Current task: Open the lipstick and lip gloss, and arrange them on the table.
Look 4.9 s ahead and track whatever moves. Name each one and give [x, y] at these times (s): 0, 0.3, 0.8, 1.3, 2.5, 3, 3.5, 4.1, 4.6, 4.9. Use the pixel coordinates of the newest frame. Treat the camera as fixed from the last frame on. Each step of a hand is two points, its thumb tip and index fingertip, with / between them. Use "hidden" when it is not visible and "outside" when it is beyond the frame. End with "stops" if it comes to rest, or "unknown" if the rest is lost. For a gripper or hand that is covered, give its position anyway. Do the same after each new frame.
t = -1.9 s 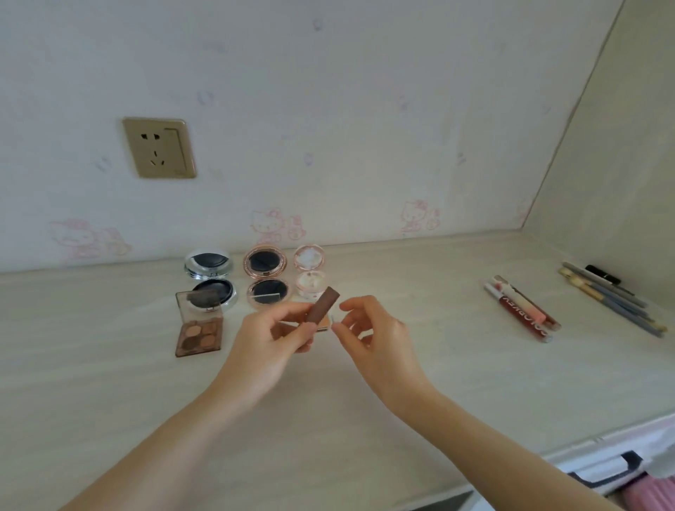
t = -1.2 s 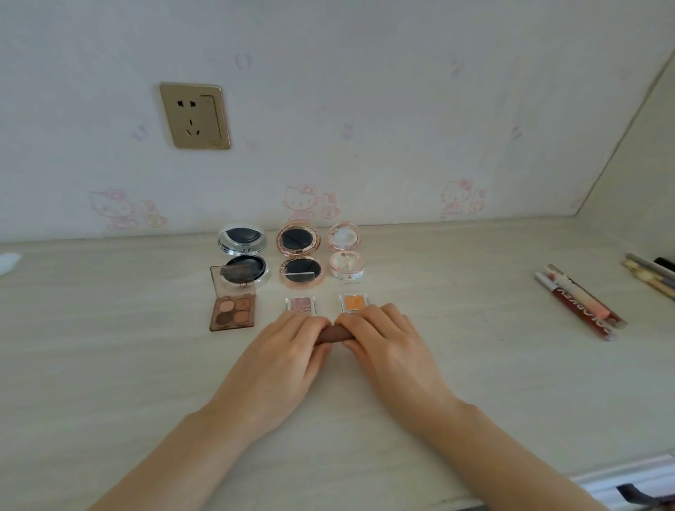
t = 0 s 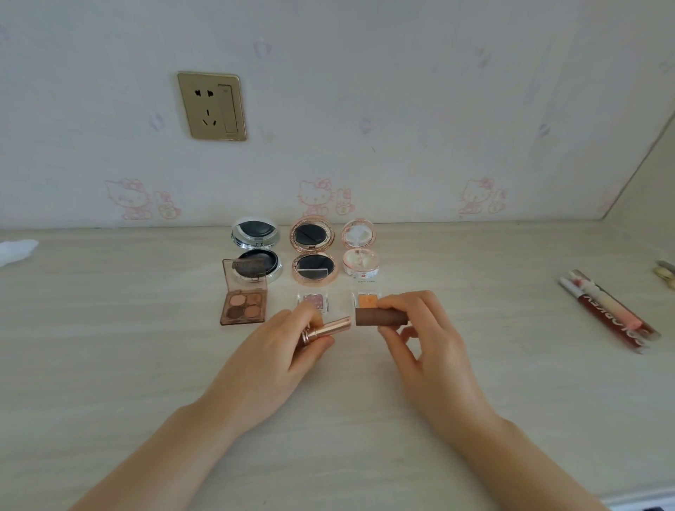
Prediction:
brown and rose-gold lipstick: [320, 332] [315, 323] [371, 315] [436, 266] [398, 243] stops
brown lipstick cap: [380, 317] [389, 316] [440, 311] [475, 274] [418, 246] stops
left hand: [333, 343]/[319, 341] [328, 330]/[319, 335] [379, 314]/[385, 312] [450, 260]/[440, 264] [400, 242]/[398, 239] [397, 244]/[397, 237] [399, 227]/[392, 221] [483, 257]/[478, 247] [635, 280]/[622, 273] outside/[664, 274]
right hand: [385, 328]/[374, 306] [387, 327]/[380, 308] [436, 312]/[431, 285] [469, 279]/[473, 267] [419, 253]/[417, 245] [417, 250]/[418, 244] [438, 252]/[437, 239] [558, 289]/[544, 264] outside outside

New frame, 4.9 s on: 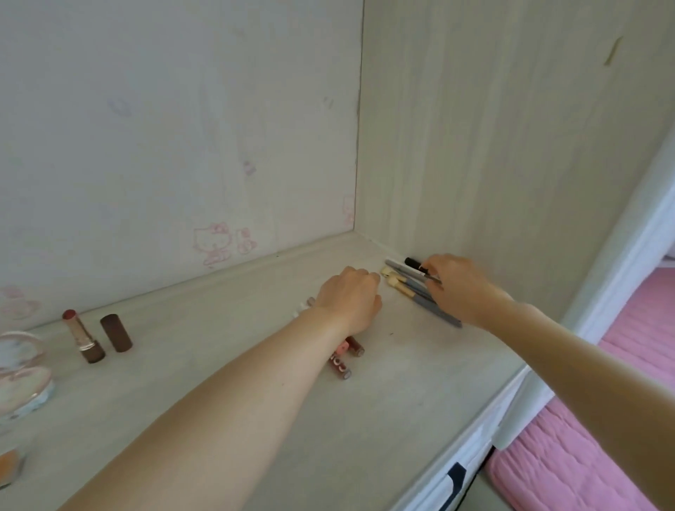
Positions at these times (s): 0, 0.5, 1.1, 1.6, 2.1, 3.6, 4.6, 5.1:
black and gold lipstick: [411, 262] [412, 264] [414, 271] [406, 259] [350, 250] outside hidden hidden
black lipstick cap: [424, 270] [426, 271] [426, 276] [424, 262] [372, 251] outside outside outside
left hand: [375, 289]/[372, 280] [399, 253]/[396, 245] [401, 265]/[405, 255] [400, 259]/[400, 251] [346, 251]/[341, 244] outside outside outside
right hand: [430, 276]/[425, 267] [427, 271]/[427, 269] [434, 273]/[430, 273] [423, 260]/[415, 256] [370, 251]/[368, 247] outside outside outside

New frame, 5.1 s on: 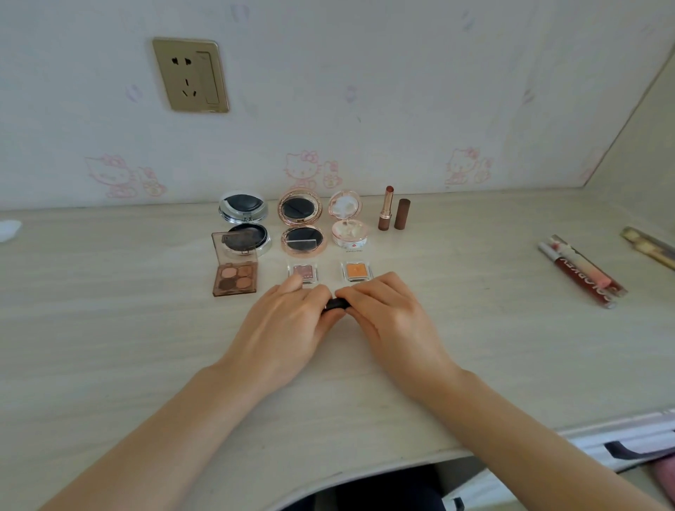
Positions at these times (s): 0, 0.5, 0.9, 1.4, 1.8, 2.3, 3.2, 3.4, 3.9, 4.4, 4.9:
black and gold lipstick: hidden [314, 292] [315, 278] [359, 252] [415, 210] [404, 230] [393, 226] stops
black lipstick cap: [337, 303] [358, 286] [373, 281] [414, 264] [440, 241] [417, 236] [407, 230] stops
left hand: [343, 310]/[319, 316] [322, 295]/[327, 298] [314, 279]/[325, 285] [368, 253]/[372, 260] [422, 208]/[430, 215] [403, 230]/[403, 234] [386, 223]/[387, 224] [384, 221]/[386, 223] [385, 212]/[385, 214] [428, 221]/[425, 219] [552, 272]/[551, 263]
right hand: [351, 305]/[342, 293] [361, 295]/[353, 267] [373, 286]/[371, 274] [410, 269]/[403, 244] [433, 240]/[440, 224] [415, 238]/[413, 222] [404, 233]/[407, 224] [401, 232]/[405, 224] [415, 234]/[418, 224] [475, 245]/[469, 231] [625, 285]/[614, 281]

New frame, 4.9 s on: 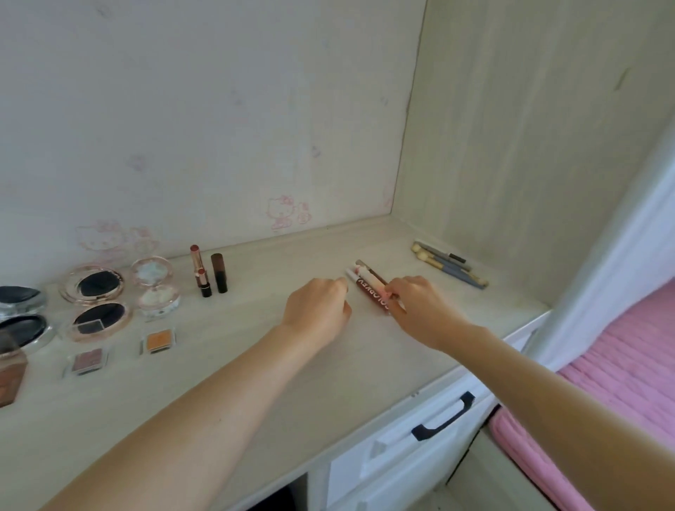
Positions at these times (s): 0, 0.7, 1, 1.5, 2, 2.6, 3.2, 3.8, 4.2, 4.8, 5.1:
pink and cream lip gloss tube: [380, 287] [380, 287] [380, 289] [379, 286] [382, 268] [318, 270] [206, 310] [90, 356] [34, 400] [23, 409] [37, 408]
white ornate lip gloss applicator cap: [362, 272] [362, 272] [365, 272] [363, 266] [359, 255] [312, 233] [191, 275] [160, 322] [130, 361] [119, 378] [126, 378]
left hand: [339, 296]/[342, 288] [362, 266]/[357, 259] [371, 270]/[357, 267] [374, 272]/[358, 259] [371, 255]/[353, 239] [317, 247]/[308, 235] [203, 298]/[206, 285] [134, 354]/[115, 335] [81, 403]/[60, 373] [47, 406]/[38, 392] [59, 417]/[49, 392]
right hand: [390, 295]/[388, 292] [395, 284]/[395, 276] [379, 279]/[393, 287] [381, 283]/[392, 289] [395, 272]/[390, 265] [315, 285]/[323, 270] [211, 319]/[214, 311] [136, 324]/[146, 321] [83, 377]/[86, 377] [71, 388]/[73, 391] [87, 392]/[72, 392]

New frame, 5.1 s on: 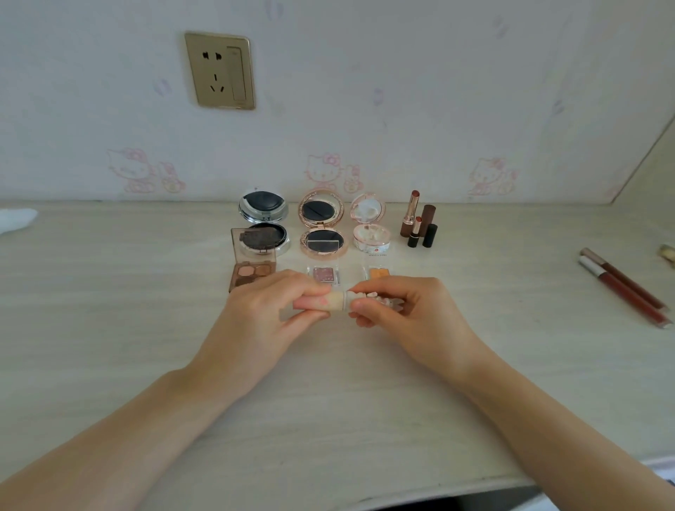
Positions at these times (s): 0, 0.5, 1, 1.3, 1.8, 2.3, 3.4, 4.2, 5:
pink and cream lip gloss tube: [319, 302] [323, 308] [319, 301] [317, 300] [319, 301] [321, 301] [322, 295] [409, 306] [443, 319]
white ornate lip gloss applicator cap: [373, 301] [378, 305] [374, 298] [374, 298] [363, 300] [368, 300] [384, 280] [447, 265] [447, 255]
left hand: [327, 317]/[324, 291] [331, 326]/[330, 298] [330, 314]/[327, 289] [329, 313]/[324, 287] [329, 314]/[327, 289] [330, 313]/[326, 289] [334, 308]/[329, 278] [412, 323]/[403, 303] [462, 342]/[448, 325]
right hand: [353, 302]/[346, 298] [350, 309]/[350, 261] [354, 308]/[352, 279] [361, 295]/[356, 295] [367, 284]/[366, 304] [370, 277]/[360, 305] [372, 292]/[374, 261] [448, 266]/[443, 245] [442, 241]/[440, 252]

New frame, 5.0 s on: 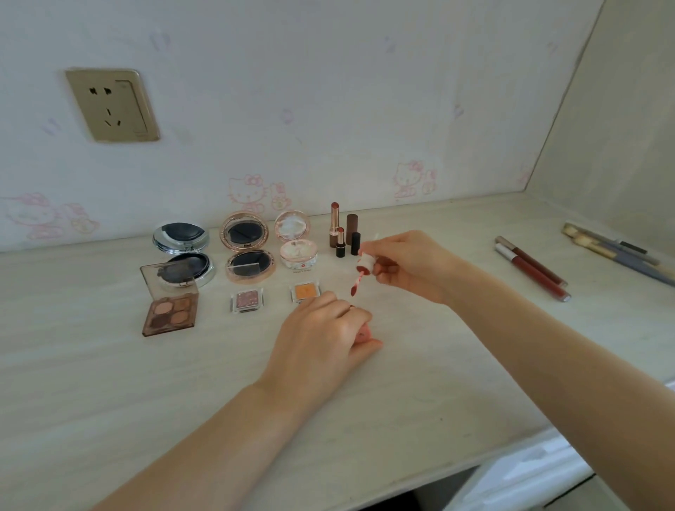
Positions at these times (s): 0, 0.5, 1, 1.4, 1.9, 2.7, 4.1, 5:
pink and cream lip gloss tube: [361, 328] [356, 318] [361, 317] [358, 313] [354, 307] [354, 314] [361, 308] [361, 308]
white ornate lip gloss applicator cap: [366, 262] [368, 263] [363, 272] [355, 283] [346, 277] [342, 277] [334, 279] hidden
red Colorkey lip gloss: [532, 272] [532, 272] [532, 272] [532, 272] [532, 272] [532, 272] [528, 267] [508, 253]
left hand: [380, 348]/[365, 334] [371, 349]/[367, 329] [372, 348]/[367, 327] [367, 344]/[362, 323] [364, 323]/[366, 306] [363, 325]/[361, 299] [511, 255]/[518, 249] [482, 246]/[478, 243]
right hand: [359, 250]/[360, 261] [361, 250]/[362, 264] [349, 261]/[352, 271] [341, 277]/[343, 283] [333, 277]/[343, 272] [360, 266]/[363, 272] [543, 278]/[540, 274] [535, 262]/[533, 254]

